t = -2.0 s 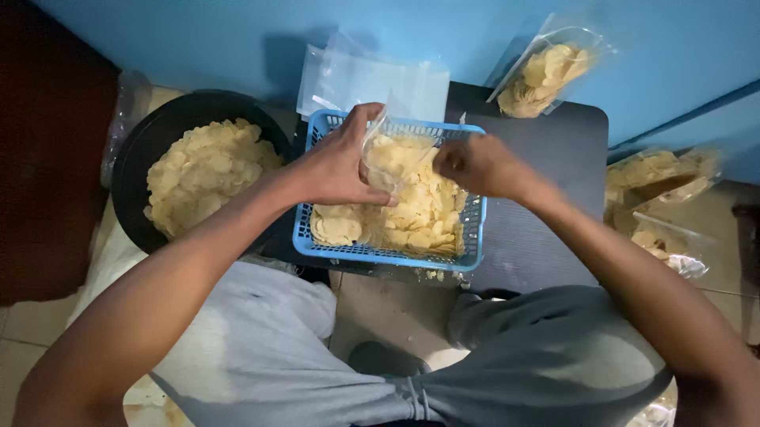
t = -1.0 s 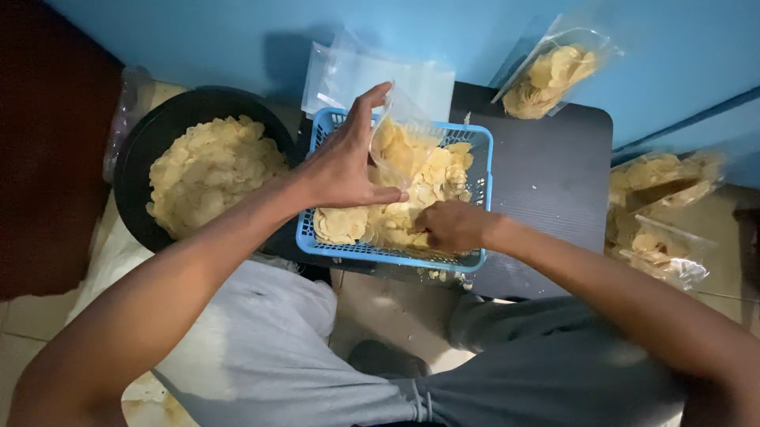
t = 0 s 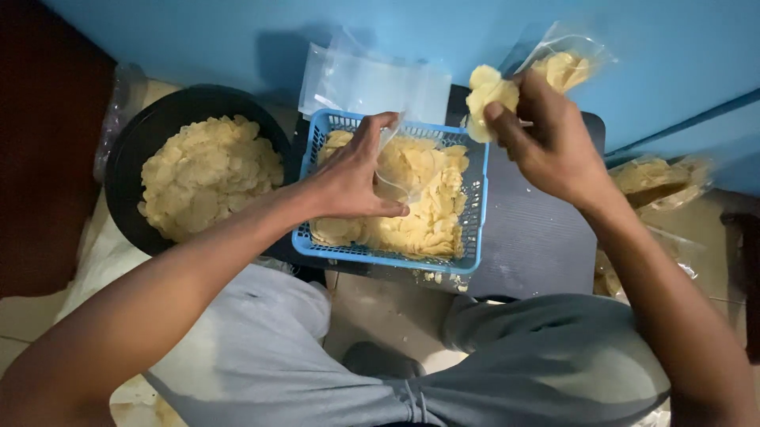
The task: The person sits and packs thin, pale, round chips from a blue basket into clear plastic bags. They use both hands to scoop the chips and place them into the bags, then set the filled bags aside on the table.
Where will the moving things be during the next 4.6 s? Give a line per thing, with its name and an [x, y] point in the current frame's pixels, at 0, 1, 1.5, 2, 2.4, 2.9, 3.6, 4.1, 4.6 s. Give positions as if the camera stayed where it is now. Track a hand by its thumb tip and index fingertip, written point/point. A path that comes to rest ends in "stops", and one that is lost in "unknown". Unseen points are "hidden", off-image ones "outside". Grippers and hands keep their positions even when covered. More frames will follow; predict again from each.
handful of pale chips: [489, 101] [439, 128] [432, 134] [423, 143] hidden hidden hidden hidden hidden
right hand: [491, 107]/[515, 121] [447, 137]/[463, 135] [447, 143]/[450, 124] [439, 141]/[449, 140] [422, 147]/[447, 151] [417, 136]/[431, 152] [436, 211]/[445, 196] [424, 211]/[434, 197] [445, 195]/[447, 192]

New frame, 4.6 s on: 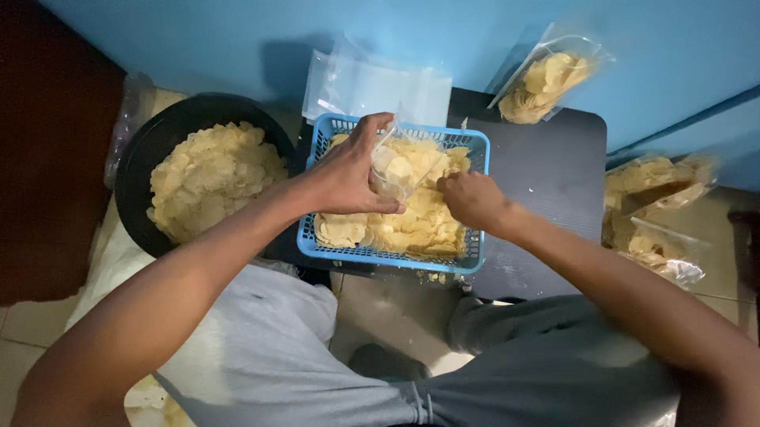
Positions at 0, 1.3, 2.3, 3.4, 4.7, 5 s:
handful of pale chips: hidden hidden hidden [431, 136] [424, 149] [425, 152]
right hand: [448, 196]/[450, 194] [430, 137]/[434, 139] [446, 227]/[445, 219] [431, 149]/[443, 118] [424, 156]/[423, 139] [424, 144]/[419, 136]

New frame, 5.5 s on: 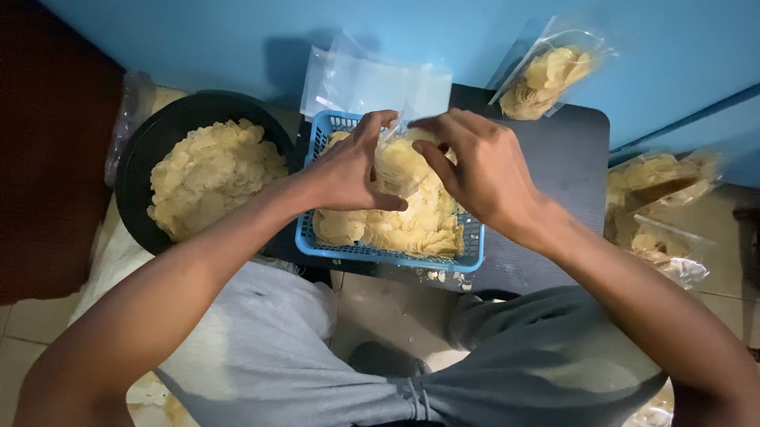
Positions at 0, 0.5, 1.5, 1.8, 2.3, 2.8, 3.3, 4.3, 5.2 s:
clear plastic bag of chips: [401, 164] [402, 164] [391, 151] [392, 138] [400, 160] [404, 162] [406, 164] [405, 167] [407, 159]
handful of pale chips: hidden hidden hidden hidden hidden [461, 109] [438, 139] [403, 153] hidden
left hand: [406, 199]/[397, 112] [409, 201]/[399, 115] [404, 199]/[382, 92] [402, 179]/[367, 75] [404, 204]/[386, 100] [408, 209]/[394, 101] [412, 209]/[398, 104] [413, 211]/[403, 107] [411, 207]/[397, 103]
right hand: [417, 142]/[426, 139] [416, 155]/[418, 142] [467, 136]/[464, 151] [447, 234]/[441, 231] [438, 234]/[450, 236] [473, 112]/[482, 110] [437, 127]/[439, 114] [409, 139]/[415, 133] [458, 105]/[455, 117]

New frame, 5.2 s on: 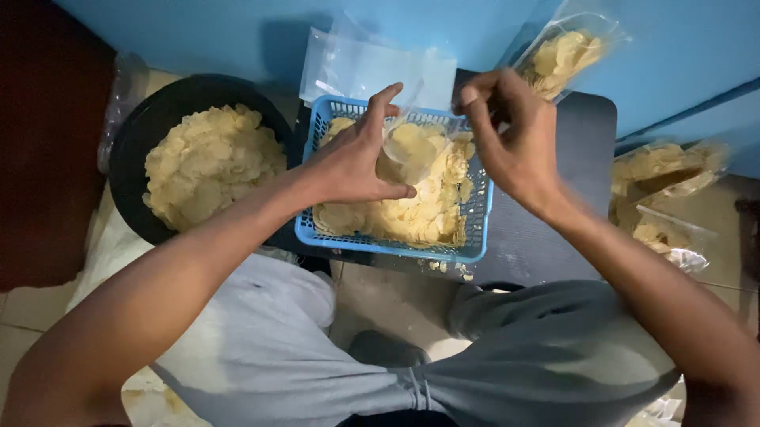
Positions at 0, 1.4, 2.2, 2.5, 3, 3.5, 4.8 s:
clear plastic bag of chips: [411, 147] [398, 135] [412, 142] [410, 141] [412, 144] [411, 143] [400, 118]
handful of pale chips: hidden hidden [450, 102] [448, 128] [462, 111] [438, 101] hidden
left hand: [414, 196]/[401, 88] [401, 175]/[384, 75] [411, 192]/[402, 88] [411, 190]/[399, 87] [412, 191]/[404, 91] [414, 187]/[403, 92] [412, 164]/[376, 54]
right hand: [467, 90]/[463, 103] [416, 204]/[415, 195] [460, 95]/[473, 99] [438, 111]/[466, 115] [440, 85]/[458, 92] [436, 100]/[440, 68] [473, 127]/[465, 130]

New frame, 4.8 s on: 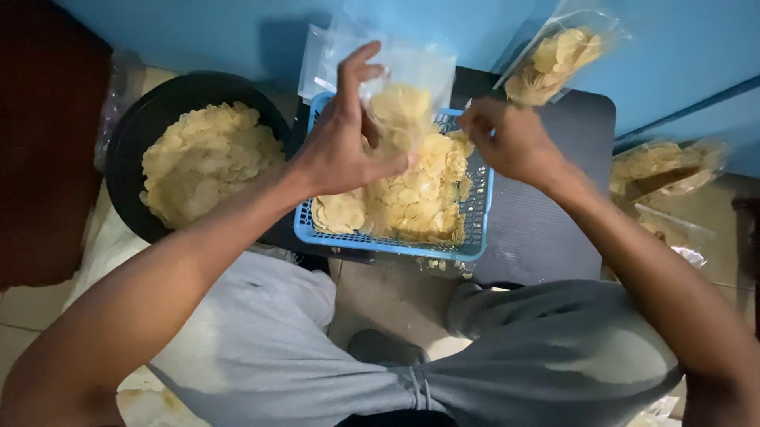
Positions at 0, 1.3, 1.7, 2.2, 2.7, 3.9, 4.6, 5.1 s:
clear plastic bag of chips: [400, 116] [397, 133] [397, 132] [394, 135] [409, 140] [405, 141] [404, 140] [409, 142]
left hand: [412, 162]/[376, 51] [402, 170]/[385, 77] [402, 172]/[384, 77] [401, 179]/[383, 78] [412, 188]/[400, 83] [408, 185]/[396, 83] [407, 184]/[396, 84] [413, 185]/[402, 84]
right hand: [473, 125]/[464, 128] [453, 178]/[433, 163] [436, 202]/[414, 180] [451, 166]/[449, 155] [451, 111]/[464, 122] [469, 99]/[470, 113] [459, 158]/[476, 170] [442, 97]/[452, 90]

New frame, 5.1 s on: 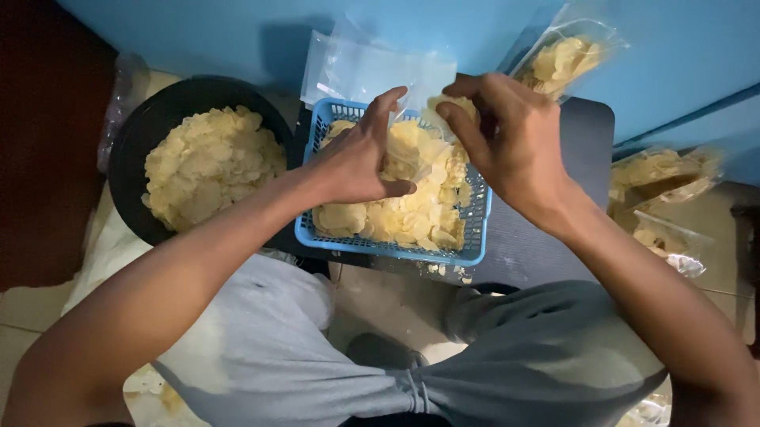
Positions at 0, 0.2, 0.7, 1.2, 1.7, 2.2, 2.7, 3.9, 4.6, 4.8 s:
clear plastic bag of chips: [411, 147] [409, 144] [413, 146] [410, 145] [412, 146] [410, 146] [395, 124] [403, 140] [406, 145] [414, 146]
handful of pale chips: [450, 113] [442, 124] [433, 114] hidden hidden hidden hidden hidden hidden hidden
handful of pale chips: hidden hidden hidden hidden hidden hidden hidden hidden [459, 114] [476, 80]
left hand: [414, 189]/[404, 90] [413, 190]/[401, 88] [414, 190]/[404, 89] [411, 190]/[402, 90] [411, 188]/[402, 91] [410, 189]/[402, 89] [399, 163]/[380, 63] [398, 179]/[394, 84] [399, 185]/[401, 87] [413, 193]/[405, 86]
right hand: [444, 103]/[453, 96] [439, 107]/[440, 96] [431, 105]/[438, 96] [476, 75]/[473, 79] [448, 230]/[444, 223] [450, 232]/[441, 216] [431, 208]/[428, 154] [436, 188]/[442, 170] [463, 122]/[475, 115] [477, 83]/[492, 68]

